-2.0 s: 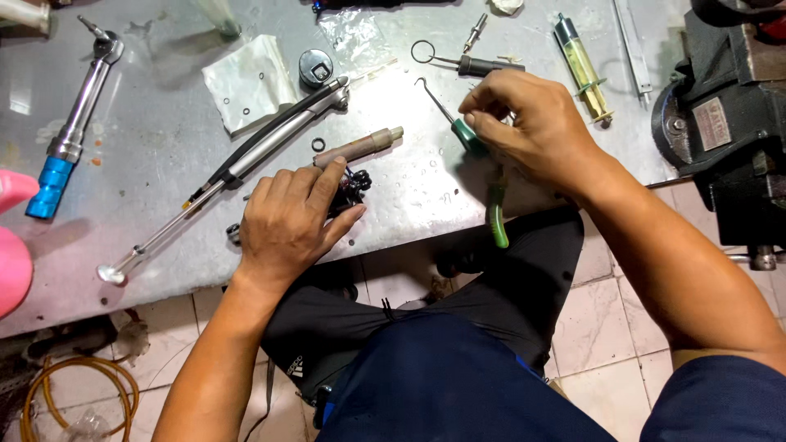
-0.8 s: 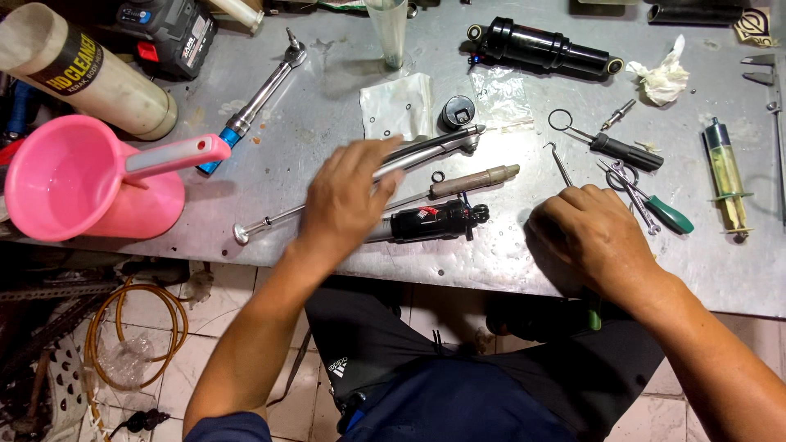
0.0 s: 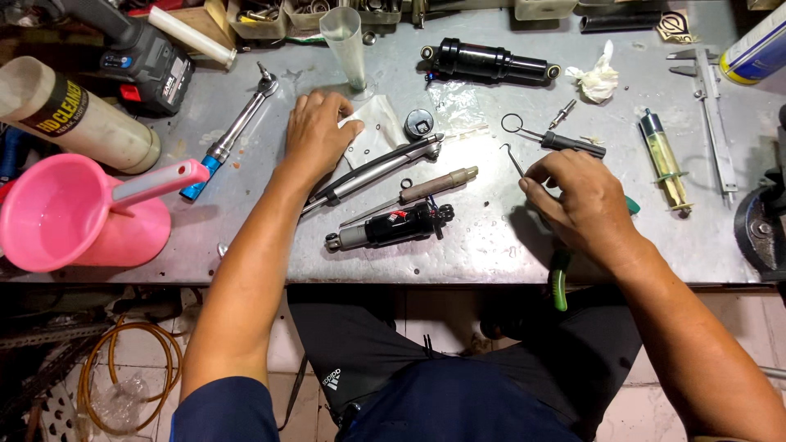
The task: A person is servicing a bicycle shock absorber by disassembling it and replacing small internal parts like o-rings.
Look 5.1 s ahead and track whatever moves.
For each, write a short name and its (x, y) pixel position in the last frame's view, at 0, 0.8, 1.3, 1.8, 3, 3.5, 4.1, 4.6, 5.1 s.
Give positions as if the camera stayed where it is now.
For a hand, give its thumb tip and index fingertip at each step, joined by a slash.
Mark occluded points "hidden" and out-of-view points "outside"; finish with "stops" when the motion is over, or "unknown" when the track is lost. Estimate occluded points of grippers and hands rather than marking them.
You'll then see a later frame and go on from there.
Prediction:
small plastic zip bag of o-rings: (370, 130) (389, 126) (466, 198) (475, 207) (465, 227) (469, 223) (500, 169) (498, 184) (501, 191)
tiny black o-ring: hidden hidden (474, 181) (480, 192) (472, 207) (472, 208) (507, 182) (496, 196) hidden
left hand: (360, 126)/(346, 115) (356, 104)/(354, 96) (445, 160)/(445, 153) (470, 168)/(464, 174) (470, 171)/(467, 181) (470, 167)/(469, 175) (497, 174)/(489, 162) (492, 176)/(485, 165) (496, 190)/(485, 175)
right hand: (524, 183)/(532, 181) (554, 199)/(553, 199) (501, 181)/(504, 171) (510, 187)/(515, 167) (500, 200)/(494, 192) (501, 201)/(492, 193) (549, 167)/(540, 150) (537, 209)/(518, 201) (502, 212)/(504, 197)

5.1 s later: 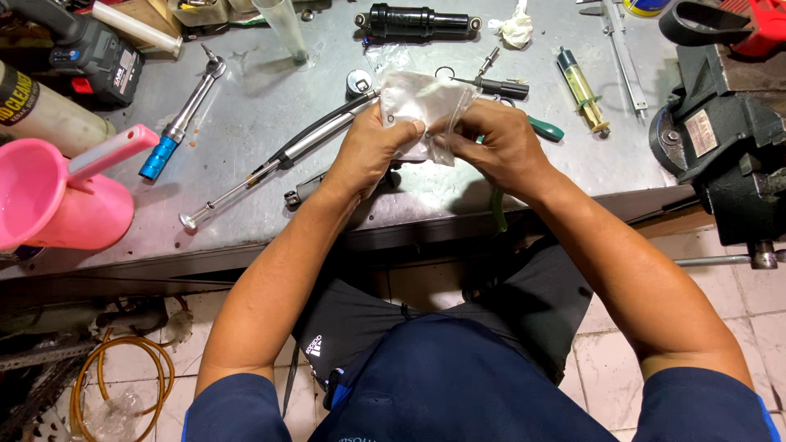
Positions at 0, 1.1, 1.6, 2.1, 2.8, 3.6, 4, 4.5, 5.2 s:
black shock absorber with blue lever: (329, 184) (329, 184) (346, 176) (353, 130) (376, 154) (375, 152) (370, 152) (362, 152) (362, 152)
small plastic zip bag of o-rings: (424, 114) (291, 83) (282, 104) stops
left hand: (428, 123)/(418, 113) (279, 86)/(272, 73) (387, 185)/(374, 139) (380, 155)/(347, 110) (419, 167)/(392, 130) (416, 164)/(391, 127) stops
right hand: (433, 139)/(434, 126) (443, 132)/(444, 135) (436, 149)/(440, 156) (426, 146)/(428, 151) (416, 140)/(421, 143) (416, 131)/(421, 139) (415, 128)/(421, 137) (414, 125)/(420, 137) (417, 121)/(418, 135)

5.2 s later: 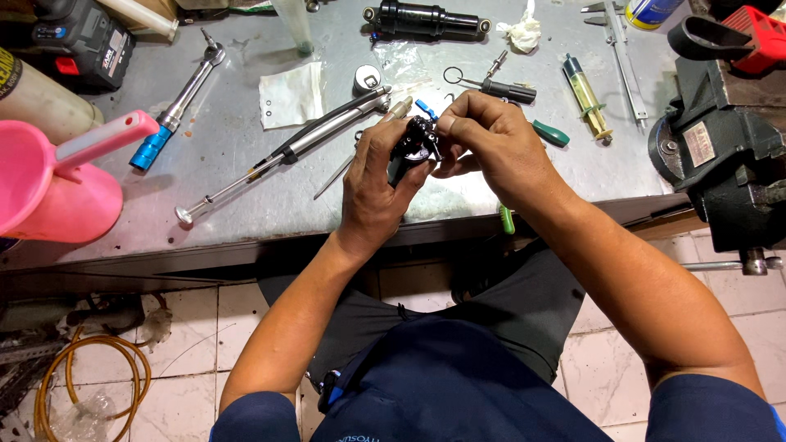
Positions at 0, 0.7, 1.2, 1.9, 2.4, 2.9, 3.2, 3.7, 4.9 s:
right hand: (439, 118)/(437, 132) (463, 132)/(441, 138) (465, 131)/(445, 137) (457, 132)/(440, 132) (458, 130)/(441, 129) (459, 130)/(442, 131) (465, 118)/(462, 113) (442, 149)/(443, 138) (432, 131)/(437, 126)

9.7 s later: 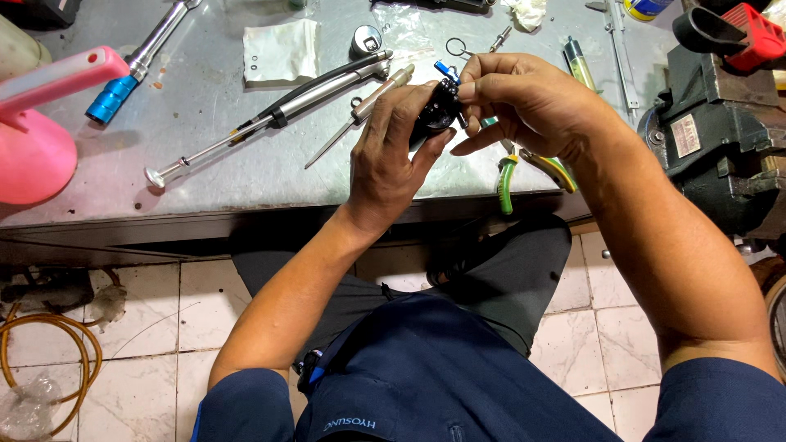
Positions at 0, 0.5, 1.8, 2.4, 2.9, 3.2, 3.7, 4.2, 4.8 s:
black shock absorber with blue lever: (438, 108) (439, 108) (429, 108) (428, 107) (431, 108) (426, 106) stops
left hand: (448, 127)/(430, 88) (449, 125)/(432, 85) (446, 124)/(423, 86) (443, 125)/(420, 84) (448, 123)/(427, 86) (443, 123)/(421, 84) (448, 115)/(413, 78) stops
right hand: (461, 94)/(465, 93) (464, 89)/(468, 92) (454, 87)/(460, 93) (458, 98)/(456, 94) (461, 101)/(465, 100) (452, 100)/(459, 97) (448, 92)/(447, 87) (451, 89)/(455, 84) (454, 93)/(455, 89)

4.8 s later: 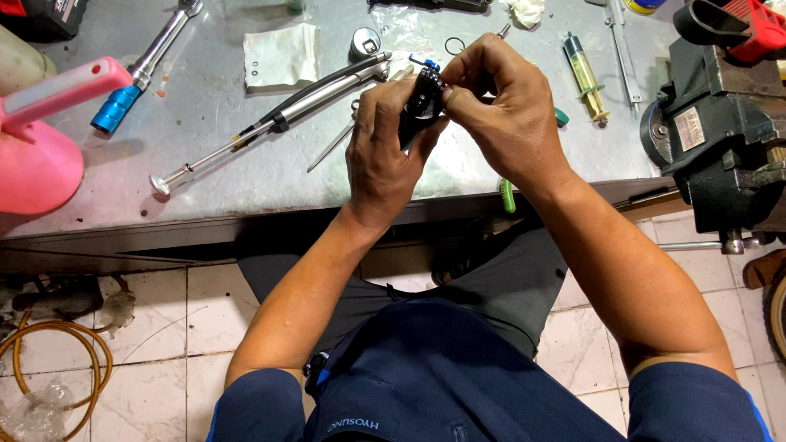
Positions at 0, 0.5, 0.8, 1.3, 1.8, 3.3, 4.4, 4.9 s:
black shock absorber with blue lever: (422, 101) (423, 101) (422, 101) (422, 101) (421, 102) (405, 110) (406, 114) (410, 115)
left hand: (446, 115)/(412, 79) (445, 116)/(413, 81) (445, 114)/(412, 80) (444, 116)/(413, 81) (444, 115)/(414, 81) (405, 107)/(405, 66) stops
right hand: (453, 93)/(454, 89) (448, 88)/(454, 90) (448, 88)/(443, 76) (447, 88)/(450, 86) (447, 87)/(451, 91) (415, 76)/(422, 83) (429, 86)/(422, 71) (423, 77)/(424, 76)

